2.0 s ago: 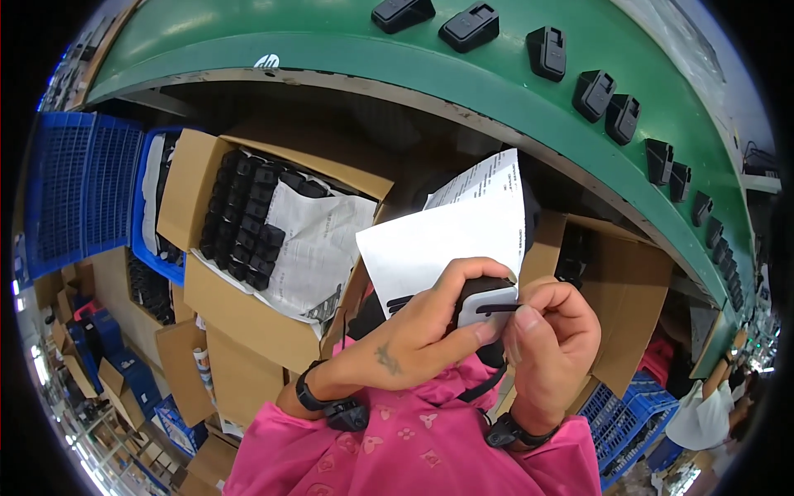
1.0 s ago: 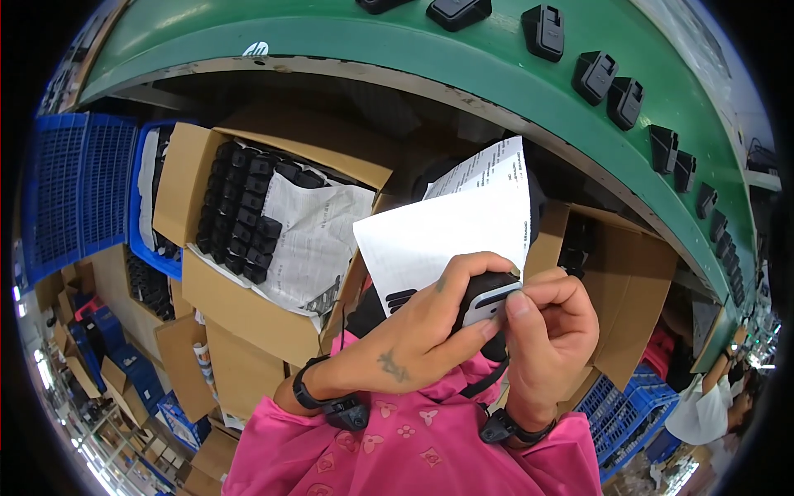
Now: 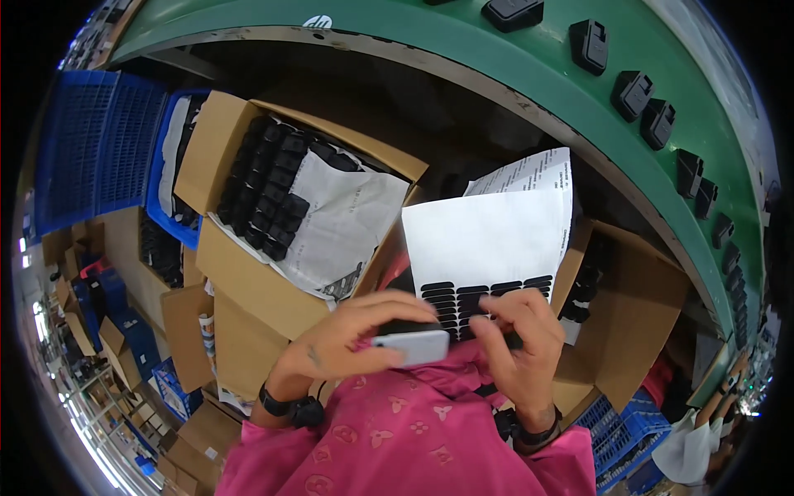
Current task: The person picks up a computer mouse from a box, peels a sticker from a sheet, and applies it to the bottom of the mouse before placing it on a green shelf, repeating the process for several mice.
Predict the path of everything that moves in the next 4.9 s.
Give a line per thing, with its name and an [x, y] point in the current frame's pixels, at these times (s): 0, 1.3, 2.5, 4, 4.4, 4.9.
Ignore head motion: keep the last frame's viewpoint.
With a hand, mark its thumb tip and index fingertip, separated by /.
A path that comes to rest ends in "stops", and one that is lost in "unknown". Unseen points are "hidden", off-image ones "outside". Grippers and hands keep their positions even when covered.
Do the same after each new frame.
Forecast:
black mouse with grey base: [409, 343] [430, 311] [514, 317] [302, 187] [311, 185] [314, 195]
black sticker strip: hidden [526, 332] [527, 310] hidden hidden hidden
left hand: [406, 365]/[432, 312] [442, 355]/[450, 239] [516, 339]/[529, 281] [312, 184]/[295, 193] [323, 187]/[301, 192] [323, 205]/[301, 189]
right hand: [479, 323]/[488, 302] [542, 345]/[549, 339] [558, 317]/[555, 317] [557, 259]/[552, 258] [565, 269]/[560, 268] [562, 271]/[557, 270]

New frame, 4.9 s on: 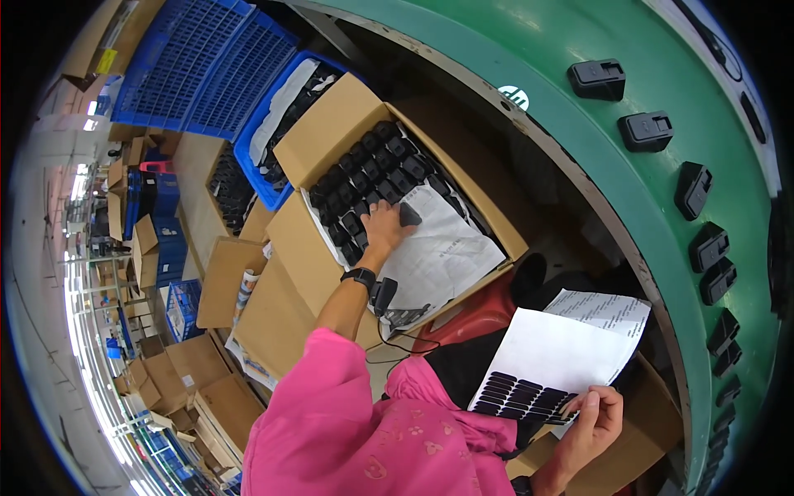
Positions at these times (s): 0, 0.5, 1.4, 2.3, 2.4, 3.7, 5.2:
black mouse with grey base: [597, 79] [597, 79] [565, 390] [557, 407] [556, 408] [553, 418] [569, 358]
white sheet of black stickers: [556, 362] [548, 361] [556, 357] [556, 357] [556, 357] [556, 357] [537, 382]
black sticker strip: hidden hidden hidden [572, 433] [572, 432] [570, 430] [565, 401]
left hand: [412, 229]/[398, 205] [434, 210]/[419, 187] [552, 421]/[581, 383] [550, 430]/[583, 391] [551, 431]/[583, 394] [545, 443]/[581, 406] [588, 361]/[604, 344]
right hand: [596, 393]/[593, 391] [590, 409]/[588, 407] [569, 406]/[588, 397] [587, 446]/[583, 448] [588, 446]/[584, 447] [581, 440]/[583, 440] [542, 413]/[559, 407]

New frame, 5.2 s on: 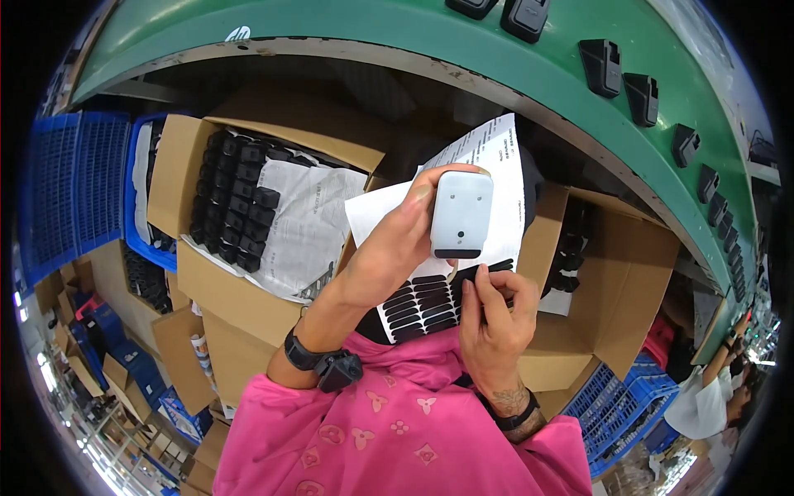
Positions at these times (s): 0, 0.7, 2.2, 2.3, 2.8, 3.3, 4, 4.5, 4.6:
black mouse with grey base: [462, 215] [487, 264] [478, 266] [468, 262] [330, 206] [266, 177] stops
black mouse with grey base: outside outside outside outside outside outside [336, 138] [369, 256] [391, 265]
white sheet of black stickers: [440, 258] [430, 212] [430, 212] [430, 212] [436, 240] [446, 231] [432, 235] [455, 238] [451, 235]
black sticker strip: hidden [510, 269] [486, 253] [472, 245] hidden hidden hidden hidden hidden
left hand: [425, 186]/[470, 170] [496, 291]/[493, 232] [477, 286]/[484, 235] [467, 278]/[476, 232] [313, 209]/[309, 167] [279, 169]/[252, 180] outside [342, 275]/[345, 188] [374, 271]/[372, 202]
right hand: [473, 287]/[484, 269] [544, 277]/[546, 277] [527, 256]/[525, 261] [541, 247]/[531, 254] [546, 230]/[537, 237] [561, 233]/[556, 238] [504, 274]/[515, 250] [457, 299]/[478, 271] [462, 299]/[484, 269]

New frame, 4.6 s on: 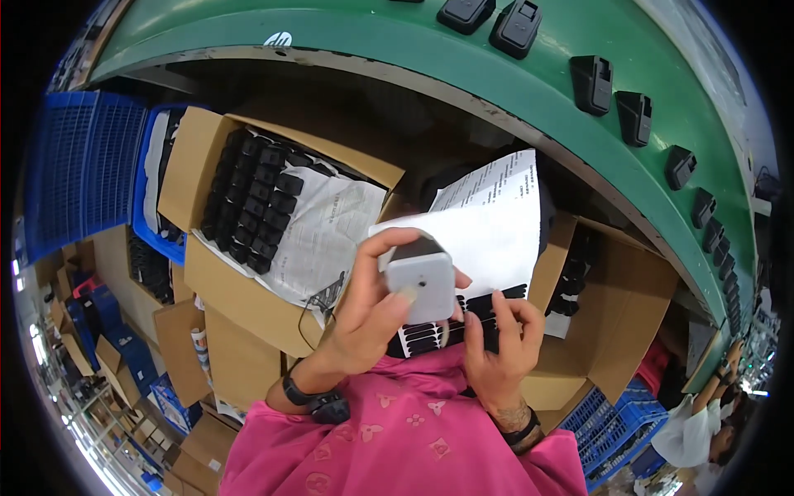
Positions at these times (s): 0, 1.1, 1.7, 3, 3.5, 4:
black mouse with grey base: [419, 283] [481, 257] [485, 277] [499, 292] [493, 296] [499, 283]
white sheet of black stickers: [471, 258] [501, 267] [463, 246] stops
black sticker strip: hidden hidden [523, 297] [505, 299] [500, 299] [508, 287]
left hand: [411, 289]/[410, 225] [469, 272]/[468, 226] [479, 306]/[479, 240] [497, 319]/[504, 263] [492, 321]/[501, 262] [498, 324]/[487, 244]
right hand: [475, 317]/[499, 292] [542, 313]/[547, 313] [556, 299]/[547, 302] [539, 301]/[533, 299] [526, 297]/[529, 295] [525, 296]/[533, 266]

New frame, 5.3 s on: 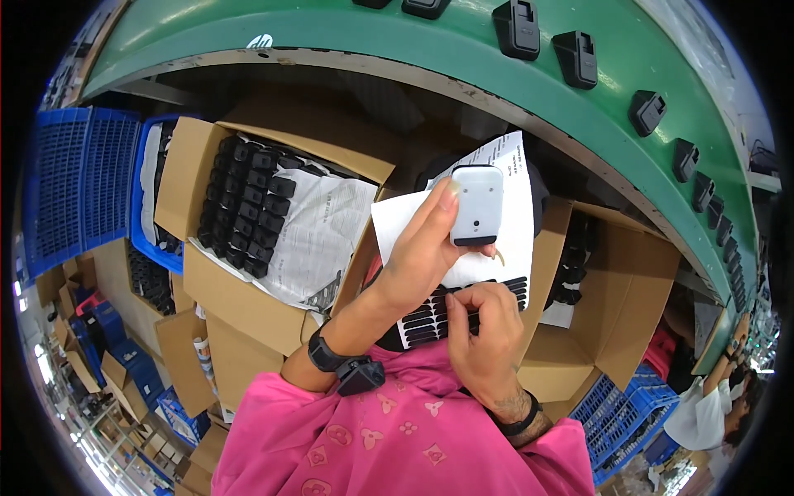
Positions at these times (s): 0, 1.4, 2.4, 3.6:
black mouse with grey base: [475, 206] [507, 267] [505, 264] [490, 266]
white sheet of black stickers: [457, 258] [447, 220] stops
black sticker strip: [474, 241] hidden hidden [478, 305]
black sticker strip: hidden [514, 265] [514, 259] [498, 238]
left hand: [442, 184]/[493, 189] [508, 288]/[511, 237] [504, 279]/[511, 245] [479, 251]/[502, 234]
right hand: [458, 300]/[468, 298] [542, 267]/[548, 267] [544, 267]/[550, 270] [544, 240]/[533, 232]

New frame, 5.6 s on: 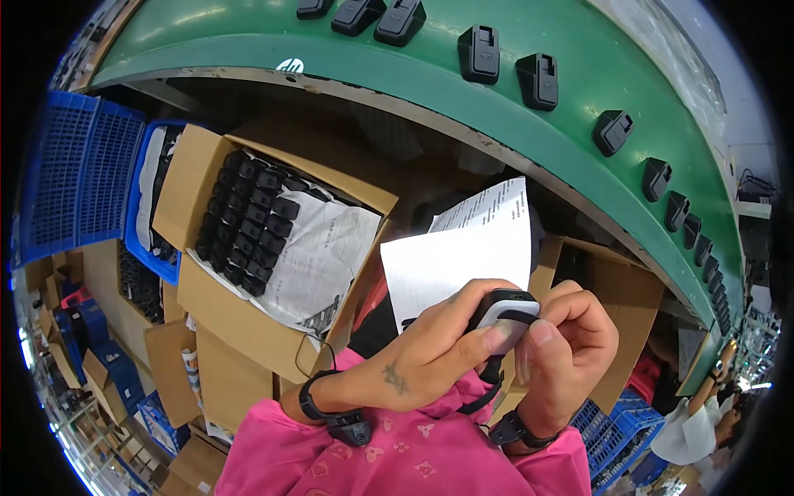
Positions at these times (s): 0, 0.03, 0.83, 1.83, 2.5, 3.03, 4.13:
black mouse with grey base: [505, 317] [504, 318] [504, 318] [488, 314] [272, 186] [269, 183] hidden
white sheet of black stickers: [457, 257] [457, 257] [457, 257] [457, 257] [461, 286] stops
black sticker strip: [517, 316] [517, 316] [514, 312] [497, 296] hidden hidden hidden
left hand: [507, 331]/[516, 292] [507, 331]/[517, 293] [505, 331]/[517, 294] [486, 311]/[507, 290] [293, 189]/[263, 194] [287, 193]/[273, 179] [392, 38]/outside
right hand: [539, 323]/[547, 324] [540, 323]/[547, 324] [535, 322]/[544, 324] [527, 296]/[527, 299] [543, 272]/[536, 284] [567, 271]/[561, 283] [533, 315]/[531, 314]

